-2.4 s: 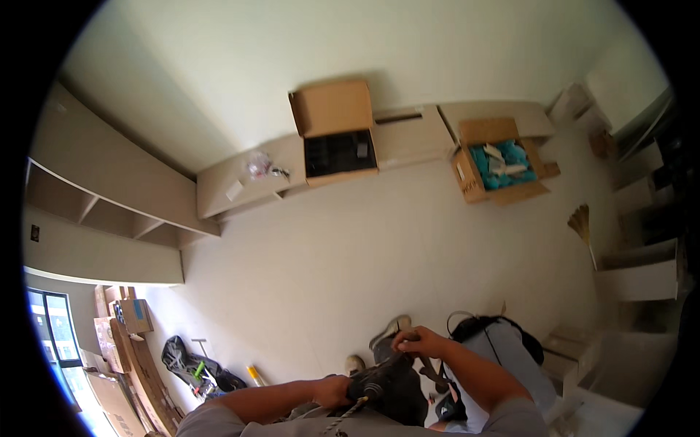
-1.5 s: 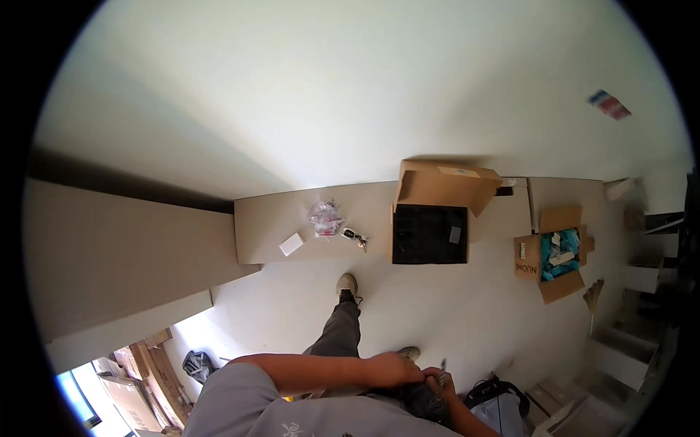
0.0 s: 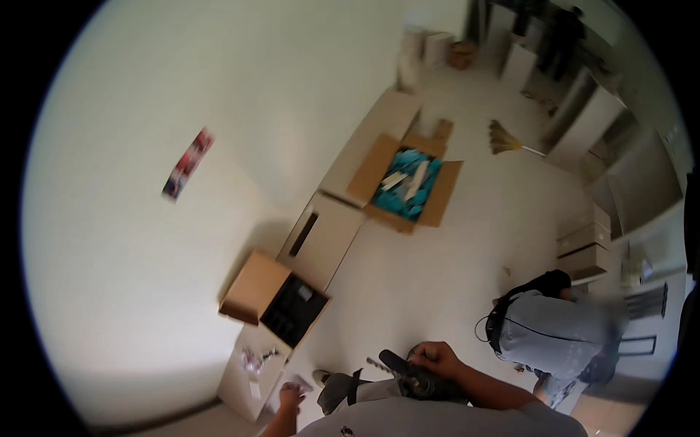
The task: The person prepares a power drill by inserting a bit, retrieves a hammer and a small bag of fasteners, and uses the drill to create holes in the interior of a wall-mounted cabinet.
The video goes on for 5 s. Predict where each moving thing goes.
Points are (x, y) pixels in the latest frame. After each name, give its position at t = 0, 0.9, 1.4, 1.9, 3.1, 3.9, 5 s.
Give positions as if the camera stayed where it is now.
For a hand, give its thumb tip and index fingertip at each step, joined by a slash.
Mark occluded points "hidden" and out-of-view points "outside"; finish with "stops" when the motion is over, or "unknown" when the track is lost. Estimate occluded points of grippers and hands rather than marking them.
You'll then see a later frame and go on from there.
black cordless hammer drill: (424, 385) (560, 174) (551, 99) (518, 53) (546, 37) (543, 35) (518, 11)
wooden-handled claw hammer: hidden (571, 144) (565, 86) (570, 80) (582, 72) (563, 32) (529, 7)
left hand: (301, 388)/(298, 384) (556, 149)/(554, 156) (536, 86)/(535, 90) (507, 45)/(511, 49) (540, 33)/(542, 36) (541, 32)/(542, 34) (516, 7)/(516, 10)
right hand: (412, 360)/(415, 362) (555, 153)/(555, 162) (561, 88)/(562, 92) (570, 86)/(571, 88) (581, 77)/(582, 78) (562, 36)/(562, 36) (532, 12)/(531, 14)

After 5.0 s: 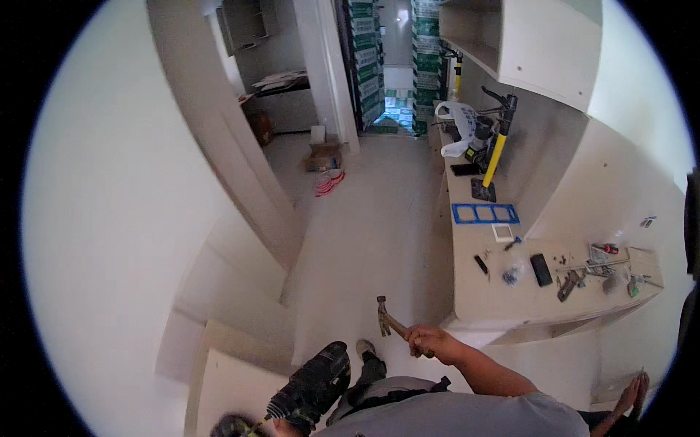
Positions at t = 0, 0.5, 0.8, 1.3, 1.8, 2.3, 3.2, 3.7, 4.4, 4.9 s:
black cordless hammer drill: (314, 383) (321, 215) (331, 180) (349, 133) (381, 104) (405, 92) (430, 90) (428, 100) (428, 103) (435, 84)
wooden-handled claw hammer: (396, 324) (406, 147) (404, 147) (416, 105) (451, 105) stops
small clear bag of fasteners: hidden hidden hidden (321, 133) hidden hidden hidden (451, 102) (458, 105) (463, 108)
left hand: (283, 405)/(295, 396) (289, 220)/(301, 222) (309, 185)/(312, 189) (332, 128)/(335, 133) (365, 98)/(367, 102) (394, 85)/(396, 89) (423, 87)/(429, 89) (455, 100)/(455, 104) (426, 99)/(430, 102) (425, 83)/(429, 84)
right hand: (416, 337)/(410, 343) (417, 193)/(416, 181) (403, 170)/(408, 172) (409, 115)/(415, 121) (441, 109)/(446, 116) (445, 115)/(453, 117) (418, 91)/(424, 92) (412, 99)/(419, 102) (413, 100)/(422, 102) (425, 88)/(432, 90)

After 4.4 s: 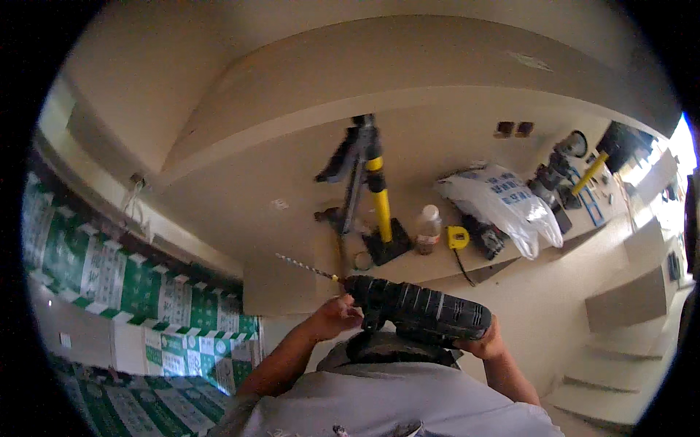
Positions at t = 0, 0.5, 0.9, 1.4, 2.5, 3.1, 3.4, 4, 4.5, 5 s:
black cordless hammer drill: (418, 310) (301, 295) (276, 302) (267, 316) (300, 286) (296, 285) (298, 293) (309, 294) stops
left hand: (359, 320)/(360, 309) (296, 327)/(297, 314) (271, 314)/(271, 307) (270, 313)/(270, 302) outside (292, 426)/(295, 427) (290, 419)/(295, 422) (292, 424)/(297, 429) (296, 421)/(301, 426) (294, 371)/(298, 374)
right hand: (456, 344)/(455, 319) (358, 324)/(352, 303) (299, 335)/(303, 312) (285, 350)/(288, 312) (314, 297)/(310, 282) (310, 298)/(309, 280) (308, 301)/(313, 293) (317, 293)/(321, 290) (312, 290)/(317, 282) (283, 346)/(278, 339)

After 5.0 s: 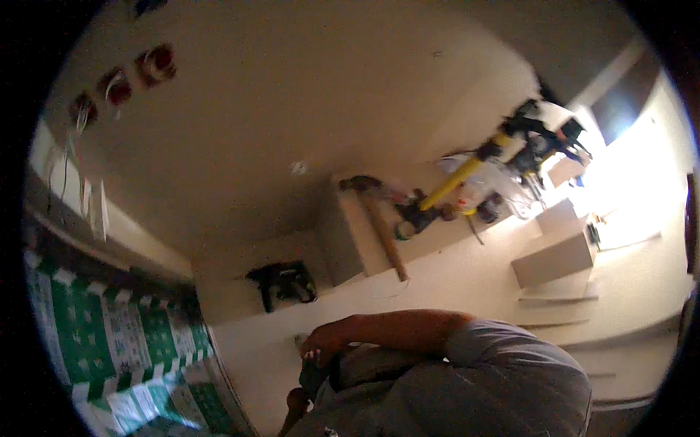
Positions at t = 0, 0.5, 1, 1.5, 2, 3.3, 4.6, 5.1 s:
plastic bottle with white cap: (464, 198) (472, 208) (477, 243) (519, 311) (454, 366) (427, 402) (201, 310) (206, 321)
left hand: (299, 385)/(302, 387) (293, 342)/(294, 344) (479, 256)/(478, 229) (498, 346)/(490, 305) (457, 384)/(443, 348) (414, 395)/(398, 372) (217, 308)/(209, 302) (213, 324)/(218, 317)
right hand: (317, 359)/(301, 353) (483, 202)/(483, 195) (492, 231)/(493, 222) (551, 297)/(550, 288) (616, 380)/(620, 382) (433, 389)/(428, 379) (401, 347)/(403, 342) (423, 354)/(419, 350)

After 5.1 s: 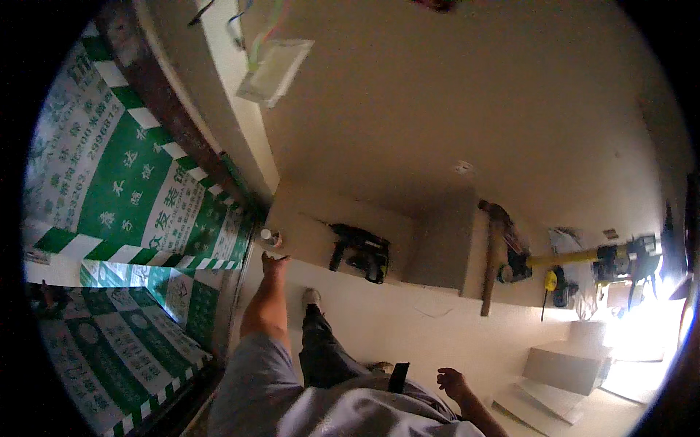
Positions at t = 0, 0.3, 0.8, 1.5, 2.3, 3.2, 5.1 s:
gray cordless trim router: (602, 268) (602, 268) (602, 268) (602, 268) (602, 268) (602, 268) (623, 329)
black and green battery pack: hidden hidden (587, 278) (587, 278) (587, 278) (587, 278) (602, 325)
left hand: (267, 241)/(275, 238) (331, 312)/(328, 305) (434, 325)/(428, 318) (542, 333)/(538, 328) (559, 324)/(555, 320) (583, 279)/(580, 272) (617, 343)/(617, 321)
right hand: (438, 378)/(437, 372) (443, 397)/(444, 394) (445, 418)/(441, 418) (480, 421)/(476, 421) (543, 381)/(542, 380) (564, 338)/(561, 337) (624, 334)/(622, 324)

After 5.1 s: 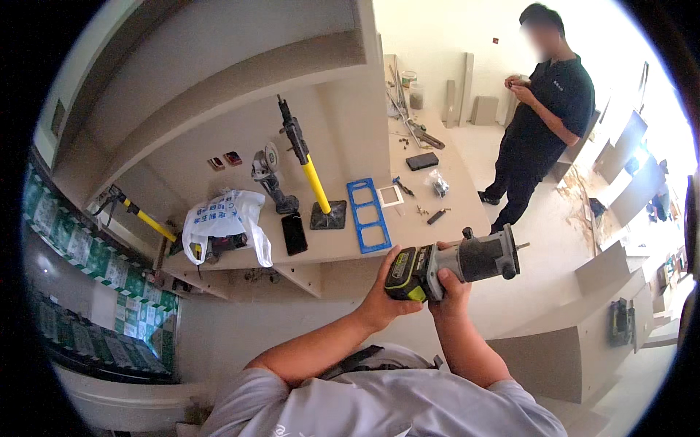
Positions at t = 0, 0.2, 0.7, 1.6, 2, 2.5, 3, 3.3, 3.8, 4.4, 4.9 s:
gray cordless trim router: (476, 259) (456, 251) (408, 187) (338, 168) (332, 176) (319, 180) (323, 174) (315, 176) stops
black and green battery pack: (408, 274) (391, 256) (321, 282) outside (303, 427) (291, 425) (292, 419) (281, 415) (245, 408) (204, 397) (168, 385)
left hand: (422, 307)/(397, 250) (399, 282)/(384, 237) (296, 293)/(299, 258) (285, 420)/(289, 419) (296, 421)/(299, 420) (287, 417)/(290, 416) (284, 409)/(287, 409) (274, 407)/(278, 408) (242, 403)/(238, 400) (199, 390)/(201, 389) (176, 384)/(176, 385)
right hand: (445, 272)/(446, 248) (418, 257)/(431, 234) (391, 195)/(407, 187) (342, 196)/(340, 178) (342, 196)/(338, 180) (335, 194)/(331, 179) (337, 193)/(339, 176) (359, 189)/(360, 176) (270, 271)/(268, 265) (224, 313)/(229, 308) (202, 302)/(204, 303)

